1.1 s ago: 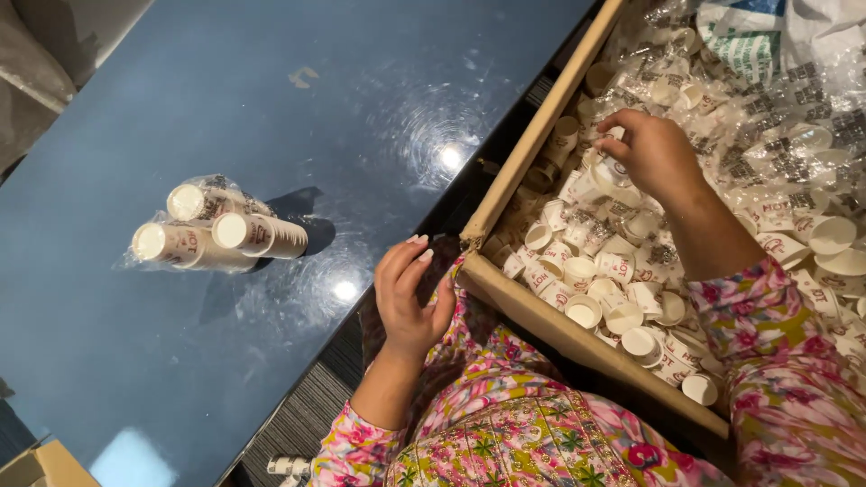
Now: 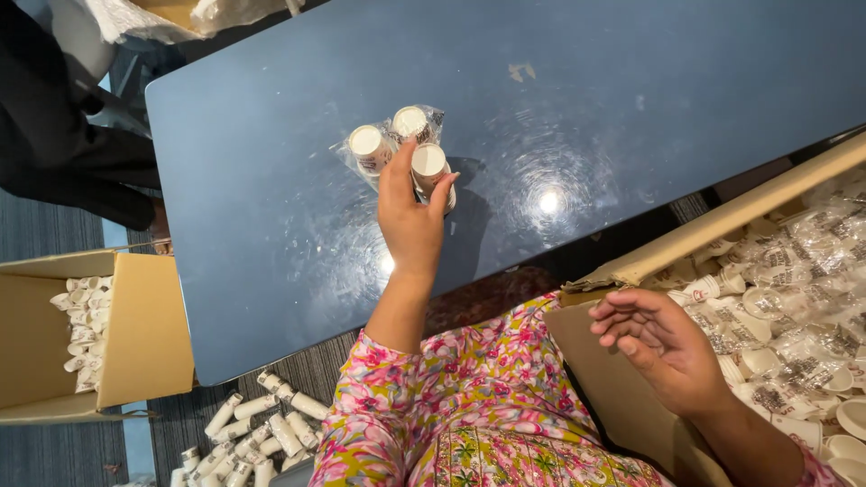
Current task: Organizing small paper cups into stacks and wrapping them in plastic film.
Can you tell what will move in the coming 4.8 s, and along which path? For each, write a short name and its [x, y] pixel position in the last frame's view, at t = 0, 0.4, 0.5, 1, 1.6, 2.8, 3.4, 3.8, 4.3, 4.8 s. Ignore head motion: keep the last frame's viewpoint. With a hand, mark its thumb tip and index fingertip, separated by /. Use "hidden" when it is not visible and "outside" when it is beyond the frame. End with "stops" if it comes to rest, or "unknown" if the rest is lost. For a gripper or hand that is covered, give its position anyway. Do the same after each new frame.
small white paper cup: hidden hidden hidden hidden [745, 207] [444, 183] [449, 175] [456, 149] stops
left hand: [454, 176]/[412, 139] [456, 180]/[412, 160] [455, 180]/[402, 159] [690, 278]/[690, 219] [703, 276]/[727, 217] [465, 220]/[421, 187] [469, 219]/[436, 188] [464, 226]/[430, 197] [546, 265]/[534, 246] [702, 306]/[711, 253]
right hand: [626, 344]/[614, 299] [632, 344]/[619, 303] [652, 330]/[642, 292] [722, 225]/[727, 218] [714, 220]/[740, 197] [467, 194]/[445, 157] [470, 200]/[451, 153] [662, 201]/[664, 161] [821, 277]/[831, 259] [797, 200]/[811, 199]

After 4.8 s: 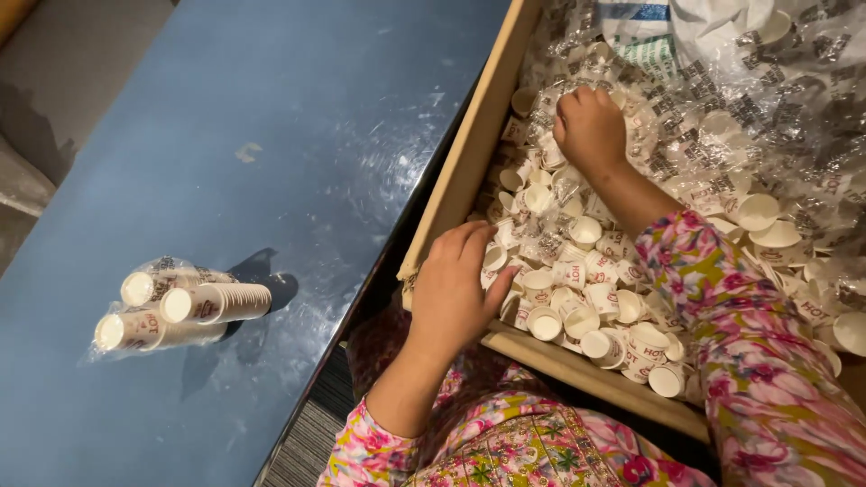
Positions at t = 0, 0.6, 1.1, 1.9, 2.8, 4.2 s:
tall stack of white paper cups: [218, 303] [218, 303] [218, 303] [287, 283] [292, 318] [252, 437]
clear plastic sleeve: hidden [555, 148] [400, 311] [295, 413] [301, 381] [280, 418]
left hand: [512, 269]/[489, 226] [513, 263]/[490, 217] [444, 338]/[352, 344] [316, 399]/[203, 388] [340, 386]/[228, 358] [336, 384]/[266, 371]
right hand: [557, 120]/[565, 113] [560, 127]/[557, 119] [430, 301]/[403, 309] [311, 304]/[288, 258] [338, 305]/[291, 275] [330, 422]/[275, 441]

